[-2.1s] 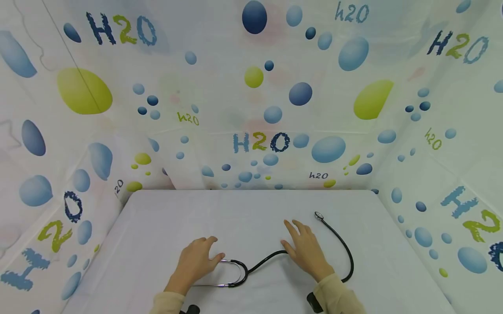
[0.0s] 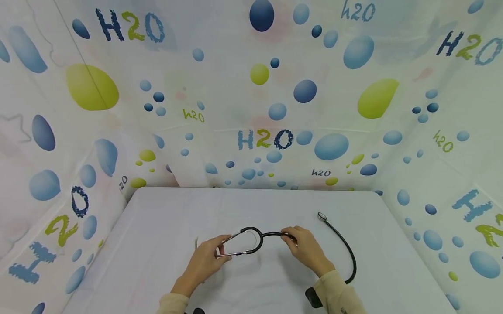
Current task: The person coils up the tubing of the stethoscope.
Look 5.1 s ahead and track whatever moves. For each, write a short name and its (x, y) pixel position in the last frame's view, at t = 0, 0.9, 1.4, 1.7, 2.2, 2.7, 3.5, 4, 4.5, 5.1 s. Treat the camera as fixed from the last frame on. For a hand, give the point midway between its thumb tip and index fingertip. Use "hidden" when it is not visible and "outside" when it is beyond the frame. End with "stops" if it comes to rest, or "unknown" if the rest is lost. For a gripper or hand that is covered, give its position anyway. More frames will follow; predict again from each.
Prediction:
black stethoscope: (273, 235) (272, 229) (275, 229) (274, 228) (269, 237) (260, 242) (267, 248) stops
left hand: (225, 247) (221, 245) (227, 243) (226, 242) (225, 237) (231, 237) (242, 251) (242, 252) (248, 258) (251, 258)
right hand: (275, 236) (282, 237) (287, 233) (287, 237) (267, 253) (257, 265) (254, 255) (254, 252) (249, 242) (251, 241)

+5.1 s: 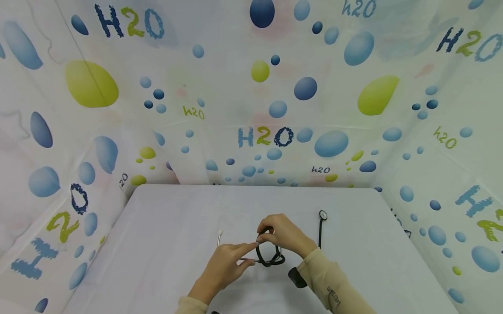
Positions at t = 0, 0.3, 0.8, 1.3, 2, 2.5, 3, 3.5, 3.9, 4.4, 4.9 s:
black stethoscope: (267, 249) (268, 250) (266, 249) (264, 249) (263, 246) (260, 240) (258, 237) (257, 241) (261, 247) (265, 251) (269, 254)
left hand: (251, 255) (252, 257) (249, 255) (246, 254) (245, 250) (242, 243) (240, 240) (239, 244) (245, 249) (251, 254) (254, 256)
right hand: (251, 238) (252, 237) (257, 231) (262, 234) (265, 248) (260, 262) (255, 254) (262, 249) (256, 237) (250, 238) (255, 237)

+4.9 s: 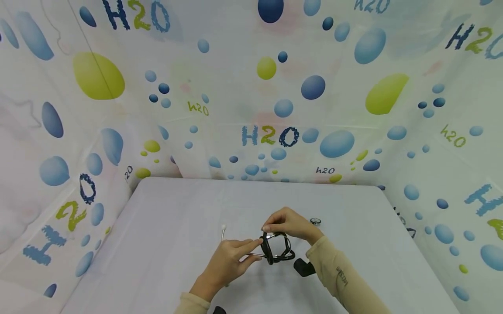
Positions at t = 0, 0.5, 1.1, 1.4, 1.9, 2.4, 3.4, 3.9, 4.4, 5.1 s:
black stethoscope: (270, 248) (269, 248) (261, 238) (257, 236) (251, 230) (254, 236) (271, 256) (270, 264) stops
left hand: (256, 250) (254, 250) (245, 239) (241, 236) (235, 232) (241, 237) (256, 257) (256, 265) stops
right hand: (257, 231) (260, 233) (262, 249) (259, 253) (267, 251) (260, 239) (261, 237) (263, 243) (266, 245) (270, 253)

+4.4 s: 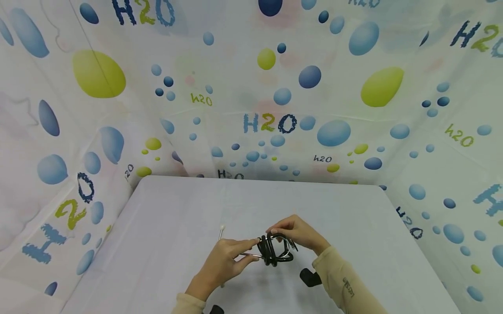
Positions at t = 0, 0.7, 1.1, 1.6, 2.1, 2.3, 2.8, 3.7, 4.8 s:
black stethoscope: (269, 249) (270, 252) (268, 249) (266, 247) (265, 245) (261, 239) (251, 233) (253, 236) (264, 244)
left hand: (254, 250) (255, 252) (254, 250) (250, 248) (250, 247) (245, 243) (234, 236) (237, 240) (249, 246)
right hand: (264, 233) (267, 239) (268, 246) (266, 250) (272, 246) (274, 248) (270, 256) (263, 258) (266, 234)

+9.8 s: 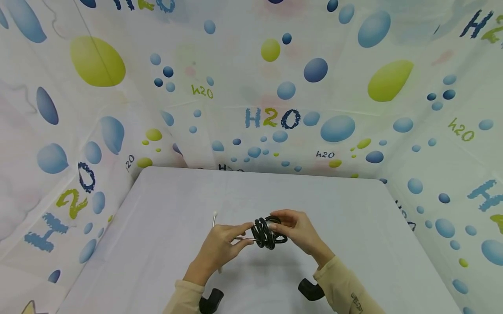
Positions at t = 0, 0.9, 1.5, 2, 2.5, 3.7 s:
black stethoscope: (263, 233) (262, 233) (264, 234) (264, 235) (264, 235) (262, 247)
left hand: (247, 234) (248, 234) (249, 235) (250, 236) (250, 236) (247, 246)
right hand: (264, 221) (264, 221) (264, 223) (264, 223) (265, 224) (263, 237)

